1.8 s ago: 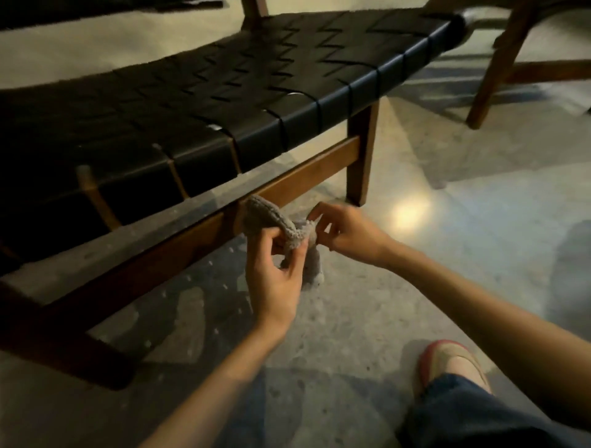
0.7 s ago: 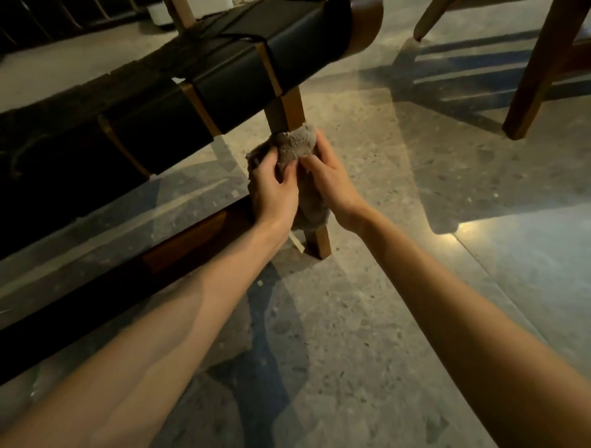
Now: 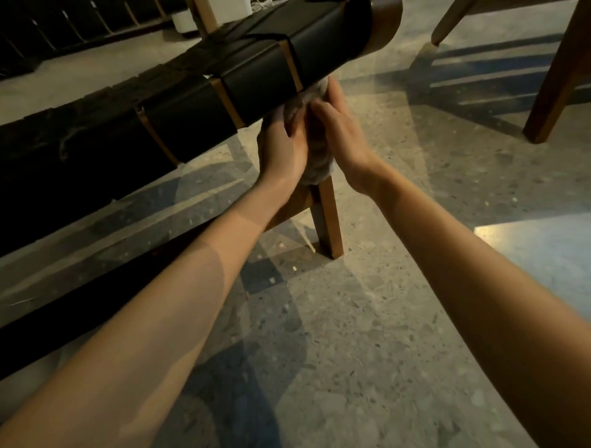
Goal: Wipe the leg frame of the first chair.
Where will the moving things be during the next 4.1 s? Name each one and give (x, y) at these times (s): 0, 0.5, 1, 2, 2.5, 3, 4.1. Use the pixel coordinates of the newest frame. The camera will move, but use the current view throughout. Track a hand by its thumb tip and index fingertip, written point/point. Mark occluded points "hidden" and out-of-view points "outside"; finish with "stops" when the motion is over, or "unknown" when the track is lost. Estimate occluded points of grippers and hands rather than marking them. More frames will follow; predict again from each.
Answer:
grey fluffy cleaning cloth: (307, 134) (331, 223) (326, 231) (329, 249) (321, 223) (250, 257) outside
left hand: (302, 116)/(291, 92) (334, 227)/(315, 206) (312, 221)/(305, 215) (323, 249)/(327, 238) (307, 223)/(317, 218) (215, 263)/(230, 261) outside
right hand: (314, 108)/(312, 78) (337, 209)/(334, 182) (328, 206)/(324, 184) (330, 232)/(322, 221) (331, 209)/(334, 186) (235, 243)/(235, 228) outside

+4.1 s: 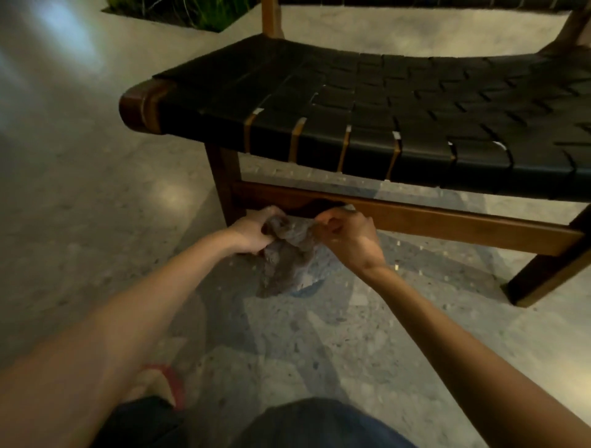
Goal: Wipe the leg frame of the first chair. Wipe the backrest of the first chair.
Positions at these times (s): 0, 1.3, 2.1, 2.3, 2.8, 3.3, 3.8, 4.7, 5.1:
grey fluffy cleaning cloth: (292, 251) (44, 71) hidden hidden outside outside outside outside outside
left hand: (284, 237)/(288, 217) (9, 87)/(39, 90) unknown
right hand: (315, 226)/(314, 226) (104, 66)/(107, 60) unknown

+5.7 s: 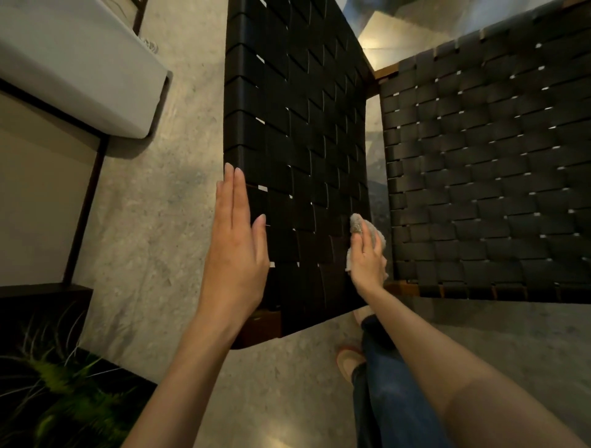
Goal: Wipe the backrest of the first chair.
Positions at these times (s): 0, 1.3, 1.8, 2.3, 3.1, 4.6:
grey fluffy cleaning cloth: (366, 240) (344, 240) (271, 171) (355, 195) (265, 90) (322, 72)
left hand: (264, 215)/(237, 166) (255, 209)/(236, 167) (235, 183)/(230, 149) (254, 131)/(236, 86) (229, 91)/(224, 60) (258, 4)/outside
right hand: (358, 232)/(364, 216) (343, 247)/(343, 226) (259, 180)/(252, 148) (352, 195)/(355, 178) (254, 107)/(245, 70) (314, 82)/(315, 50)

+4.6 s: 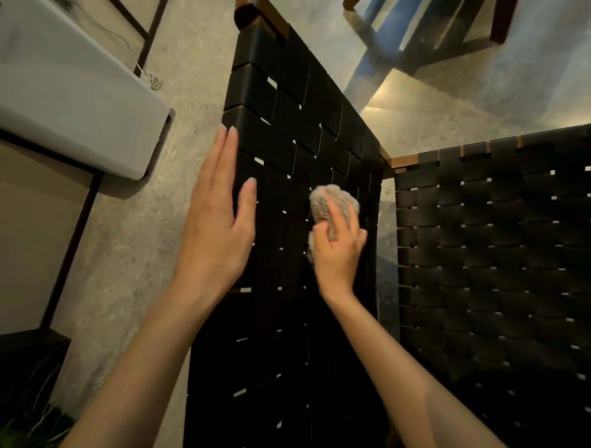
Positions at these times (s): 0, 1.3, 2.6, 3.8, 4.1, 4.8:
grey fluffy cleaning cloth: (332, 212) (354, 166) (236, 207) outside outside outside
left hand: (252, 179)/(232, 124) (246, 177)/(232, 124) (219, 283)/(209, 230) outside outside outside
right hand: (321, 219)/(325, 190) (353, 167)/(361, 150) (231, 222)/(207, 184) outside outside outside

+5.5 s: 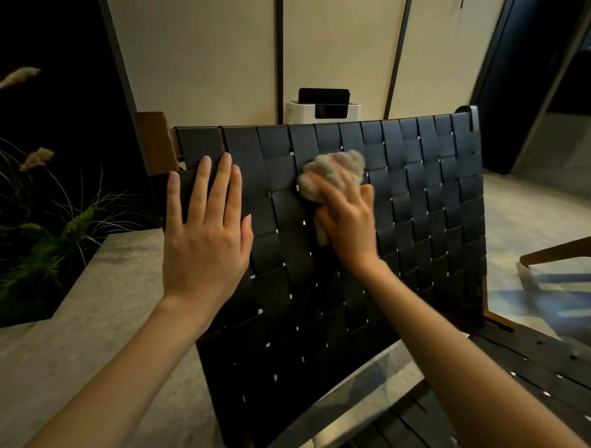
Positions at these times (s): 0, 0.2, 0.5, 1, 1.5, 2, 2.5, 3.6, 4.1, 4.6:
grey fluffy cleaning cloth: (331, 179) (402, 178) (323, 205) (401, 224) (359, 253) (309, 305) (406, 292) (294, 385) (224, 239) (194, 201)
left hand: (248, 211)/(230, 161) (252, 213)/(250, 169) (243, 216)/(237, 172) (240, 243)/(246, 206) (241, 246)/(250, 211) (241, 247)/(251, 212) (259, 314)/(266, 266) (203, 368)/(209, 309) (149, 341)/(157, 281) (147, 332)/(157, 273)
right hand: (324, 203)/(315, 173) (389, 185)/(396, 157) (312, 229)/(304, 193) (390, 230)/(398, 201) (347, 273)/(343, 238) (292, 329)/(288, 295) (394, 300)/(401, 268) (269, 418)/(273, 366) (228, 272)/(214, 218) (188, 228)/(170, 184)

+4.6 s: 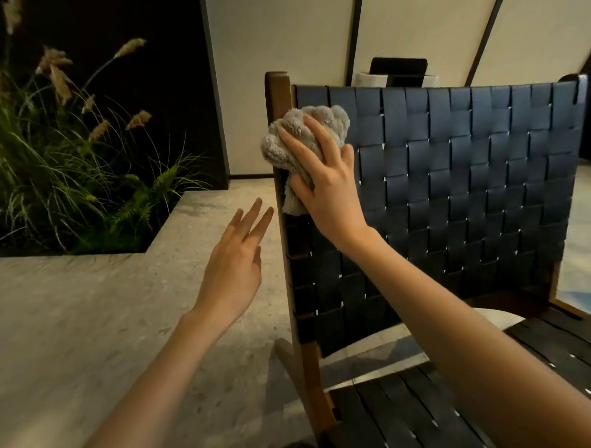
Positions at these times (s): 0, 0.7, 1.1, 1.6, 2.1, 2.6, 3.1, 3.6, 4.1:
grey fluffy cleaning cloth: (304, 146) (318, 336) (335, 382) (336, 395) (401, 371) (491, 327) (493, 326) (457, 352) (398, 359)
left hand: (257, 245)/(268, 202) (287, 262)/(281, 224) (308, 303)/(289, 252) (309, 380)/(324, 337) (372, 390)/(370, 369) (434, 379)/(438, 359) (435, 378)/(443, 359) (427, 379)/(430, 368) (396, 403)/(396, 403)
right hand: (296, 168)/(289, 131) (313, 381)/(291, 349) (328, 418)/(311, 394) (334, 400)/(329, 377) (400, 373)/(394, 358) (486, 327)/(499, 328) (487, 319)/(486, 330) (450, 339)/(447, 358) (396, 344)/(387, 359)

